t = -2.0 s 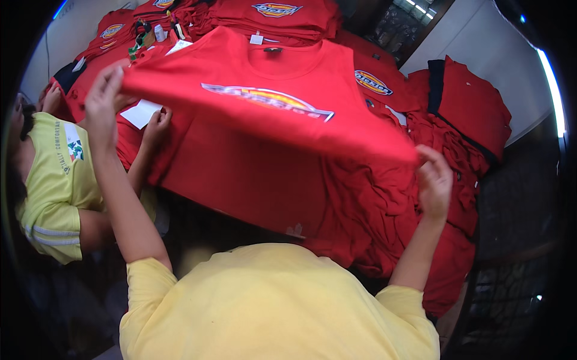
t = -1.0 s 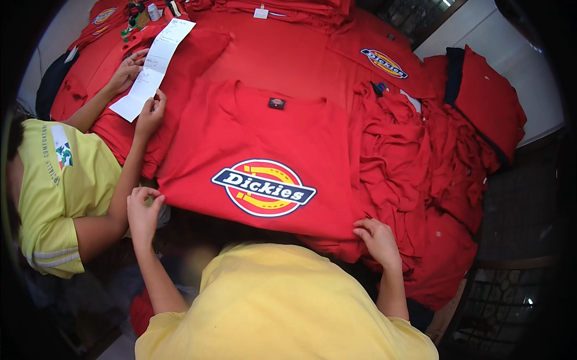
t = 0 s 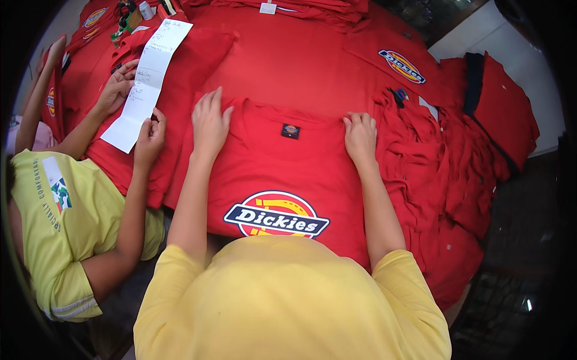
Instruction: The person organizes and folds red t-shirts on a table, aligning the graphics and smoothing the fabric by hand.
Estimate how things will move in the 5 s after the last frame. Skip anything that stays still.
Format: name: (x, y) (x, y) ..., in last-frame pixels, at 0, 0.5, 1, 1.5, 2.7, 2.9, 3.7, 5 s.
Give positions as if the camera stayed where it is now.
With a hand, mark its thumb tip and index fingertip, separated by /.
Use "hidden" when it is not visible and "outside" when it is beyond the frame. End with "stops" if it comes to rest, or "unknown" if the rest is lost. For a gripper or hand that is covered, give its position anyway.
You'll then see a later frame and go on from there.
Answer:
left hand: (229, 105)/(222, 91) (231, 95)/(223, 96) (233, 87)/(225, 87) (221, 110)/(217, 115) (220, 84)/(236, 88) (247, 124)/(262, 119) (298, 247)/(311, 193) (214, 123)/(207, 118)
right hand: (346, 123)/(349, 119) (342, 115)/(349, 117) (361, 113)/(366, 111) (359, 138)/(369, 141) (368, 115)/(352, 114) (345, 152)/(338, 148) (308, 245)/(290, 194) (389, 147)/(381, 137)

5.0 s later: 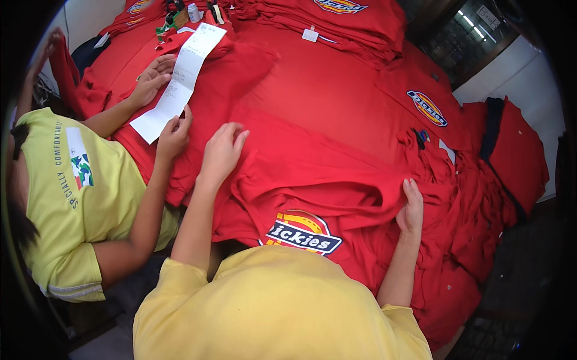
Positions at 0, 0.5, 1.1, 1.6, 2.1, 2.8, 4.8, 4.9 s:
red Dickies tank top: (302, 207) (303, 208) (298, 210) (300, 212) (306, 208) (347, 254) (352, 239) (311, 250)
left hand: (246, 135)/(239, 129) (252, 141)/(246, 120) (214, 220)/(196, 206) (205, 230)/(204, 223) (177, 175)/(171, 165) (167, 95)/(173, 68) (208, 187)/(222, 163) (153, 200)/(164, 164)
right hand: (406, 182)/(399, 172) (381, 183)/(389, 169) (370, 286)/(384, 289) (358, 283)/(365, 277) (378, 289)/(374, 280) (468, 267)/(466, 267) (454, 216)/(459, 203) (421, 229)/(424, 213)

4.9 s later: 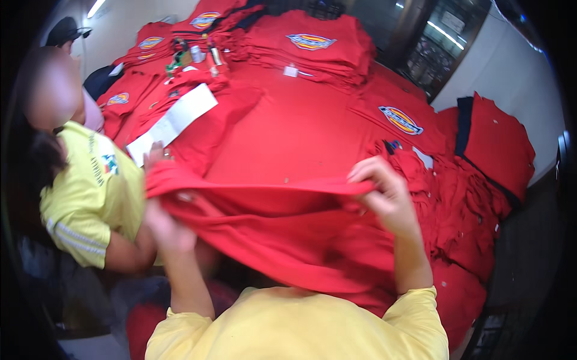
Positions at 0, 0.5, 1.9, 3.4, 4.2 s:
red Dickies tank top: (284, 229) (229, 282) (247, 297) (279, 293) (258, 264)
left hand: (166, 176)/(175, 156) outside/(149, 348) outside/(180, 344) (176, 318)/(180, 304) (163, 156)/(177, 118)
right hand: (365, 194)/(361, 178) (263, 210)/(239, 201) (307, 231)/(292, 220) (394, 261)/(371, 262) (464, 267)/(478, 252)

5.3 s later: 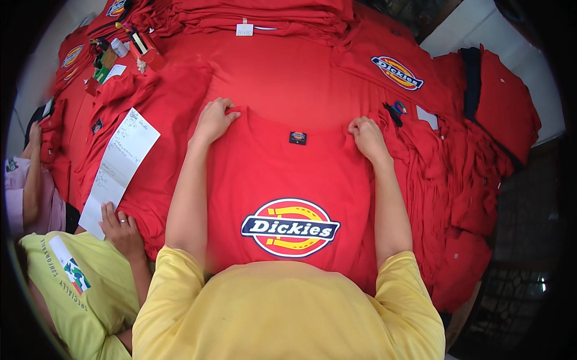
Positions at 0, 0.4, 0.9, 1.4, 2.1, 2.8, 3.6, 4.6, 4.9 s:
red Dickies tank top: (290, 207) (289, 211) (292, 210) (292, 212) (289, 212) (297, 208) (309, 263) (325, 271) (297, 247)
left hand: (238, 113)/(230, 107) (241, 107)/(233, 105) (222, 123)/(209, 127) (240, 129)/(230, 131) (232, 124)/(233, 126) (244, 109)/(259, 114) (336, 299)/(339, 240) (153, 255)/(131, 220) (213, 199)/(214, 199)
right hand: (352, 126)/(354, 124) (350, 109)/(354, 110) (373, 146)/(379, 154) (339, 140)/(344, 138) (364, 140)/(369, 145) (364, 131)/(351, 132) (348, 295)/(318, 234) (450, 192)/(438, 183) (363, 226)/(365, 218)

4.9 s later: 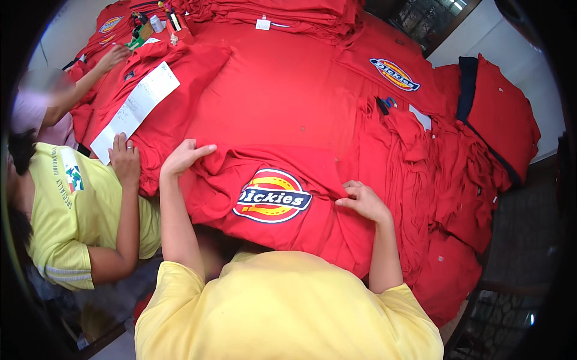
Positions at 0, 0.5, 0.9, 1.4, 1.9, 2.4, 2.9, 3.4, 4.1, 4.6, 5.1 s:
red Dickies tank top: (275, 202) (272, 195) (274, 194) (275, 192) (274, 192) (275, 194) (276, 195) (276, 194) (275, 195) (279, 197) (287, 174)
small black thread snips: (381, 106) (381, 106) (381, 106) (357, 111) (322, 120) (322, 127) (293, 147) (307, 143) (309, 140) (348, 102) (380, 72)
left hand: (210, 143)/(211, 147) (202, 131)/(203, 130) (262, 148)/(265, 158) (267, 139)/(266, 152) (270, 140)/(269, 142) (272, 144)/(271, 144) (273, 143)/(274, 144) (276, 141)/(278, 141) (281, 143)/(283, 141) (206, 129)/(204, 132) (289, 131)/(296, 110)
right hand: (342, 198)/(346, 193) (275, 158)/(276, 151) (272, 157)/(279, 154) (374, 95)/(379, 95) (313, 124)/(314, 117) (301, 122)/(305, 125) (289, 153)/(295, 144) (299, 147)/(304, 141) (304, 142)/(308, 136) (355, 153)/(354, 150) (369, 70)/(366, 68)

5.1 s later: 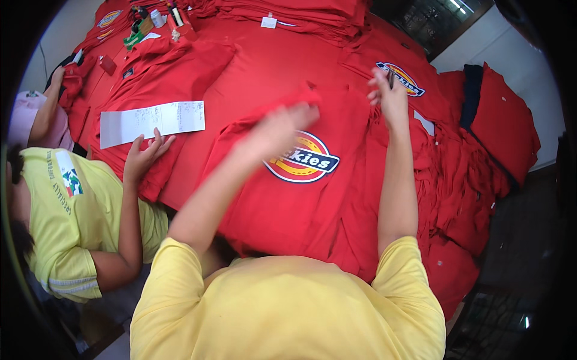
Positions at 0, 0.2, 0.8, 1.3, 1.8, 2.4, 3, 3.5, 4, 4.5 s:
red Dickies tank top: (293, 180) (287, 184) (285, 189) (287, 193) (291, 193) (282, 191) (270, 190) (274, 189) (284, 202) (278, 136)
small black thread snips: (390, 79) (343, 123) (314, 134) (280, 169) (327, 157) hidden hidden (296, 181) (402, 204) hidden
left hand: (296, 136)/(303, 115) (261, 166)/(262, 150) (243, 165)/(235, 160) (235, 148)/(237, 152) (236, 152)/(231, 156) (285, 180)/(272, 166) (272, 185)/(272, 174) (266, 179)/(262, 166) (171, 145)/(174, 144) (209, 121)/(197, 99)
right hand: (378, 76)/(375, 74) (329, 126)/(325, 124) (302, 134)/(303, 130) (267, 173)/(264, 171) (317, 159)/(322, 151) (287, 153)/(284, 146) (300, 177)/(294, 167) (287, 186)/(293, 180) (402, 189)/(399, 192) (370, 146)/(371, 138)

